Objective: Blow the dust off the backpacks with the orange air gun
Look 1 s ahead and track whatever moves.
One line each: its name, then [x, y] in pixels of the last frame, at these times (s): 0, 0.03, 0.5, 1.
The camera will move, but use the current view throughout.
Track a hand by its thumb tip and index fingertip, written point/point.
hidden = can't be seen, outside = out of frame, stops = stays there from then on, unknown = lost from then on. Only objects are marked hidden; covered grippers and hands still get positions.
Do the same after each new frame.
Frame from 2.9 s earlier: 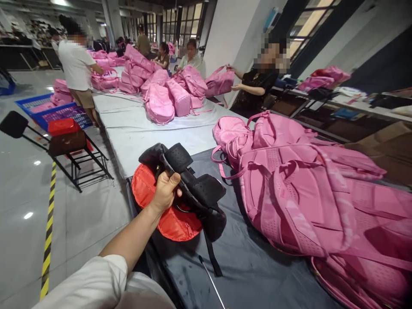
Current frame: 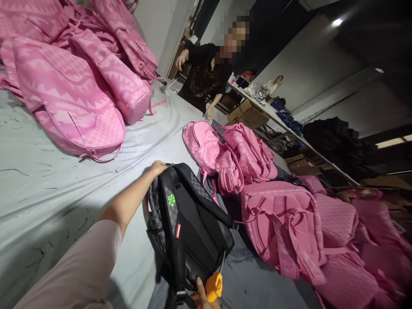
orange air gun: [213, 288] [212, 286] [199, 260] [169, 196]
black backpack with red lining: [188, 227] [188, 226] [185, 208] [169, 141]
left hand: [166, 168]/[166, 166] [166, 168]/[166, 165] [167, 153]/[165, 147] [148, 181]/[147, 175]

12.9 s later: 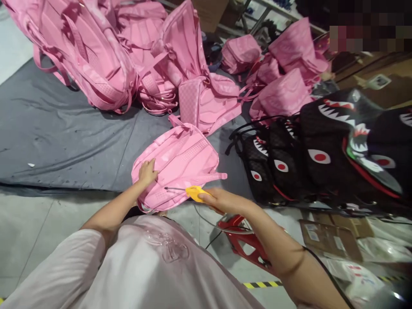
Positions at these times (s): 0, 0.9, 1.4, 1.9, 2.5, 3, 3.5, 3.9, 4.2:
orange air gun: [196, 194] [254, 197] [242, 191] [197, 219] [196, 215] [203, 201] [197, 218] [192, 218] [173, 235]
pink backpack: [176, 168] [182, 163] [184, 159] [186, 163] [190, 169] [192, 165] [187, 160] [187, 158] [188, 157]
left hand: [158, 171]/[154, 158] [175, 174]/[178, 181] [193, 186]/[188, 176] [151, 163]/[155, 168] [162, 164]/[173, 171] [161, 154]/[175, 160] [156, 153]/[169, 159] stops
right hand: [201, 182]/[209, 191] [243, 206]/[240, 216] [238, 200]/[234, 204] [197, 224]/[197, 230] [193, 219]/[192, 218] [200, 204]/[199, 207] [195, 223]/[193, 226] [190, 226]/[186, 228] [171, 242]/[171, 242]

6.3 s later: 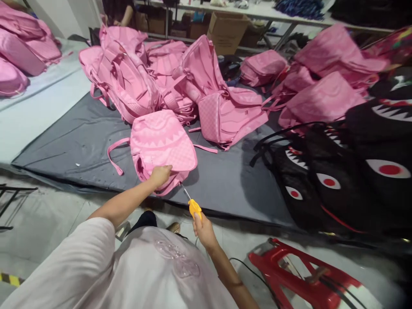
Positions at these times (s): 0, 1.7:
orange air gun: [194, 209] [177, 188]
pink backpack: [162, 150] [159, 134]
left hand: [171, 168]/[171, 165] [167, 123]/[165, 128]
right hand: [195, 210]/[190, 215] [178, 184]/[182, 188]

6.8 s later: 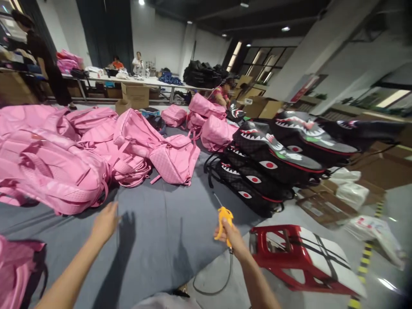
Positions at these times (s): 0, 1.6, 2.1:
orange air gun: [225, 220] [224, 267] [221, 221]
pink backpack: [175, 159] [183, 217] [180, 206]
left hand: [116, 219]/[118, 206] [168, 184]/[162, 173] [148, 210]/[143, 205]
right hand: [220, 219]/[218, 224] [231, 288]/[231, 288] [225, 222]/[224, 232]

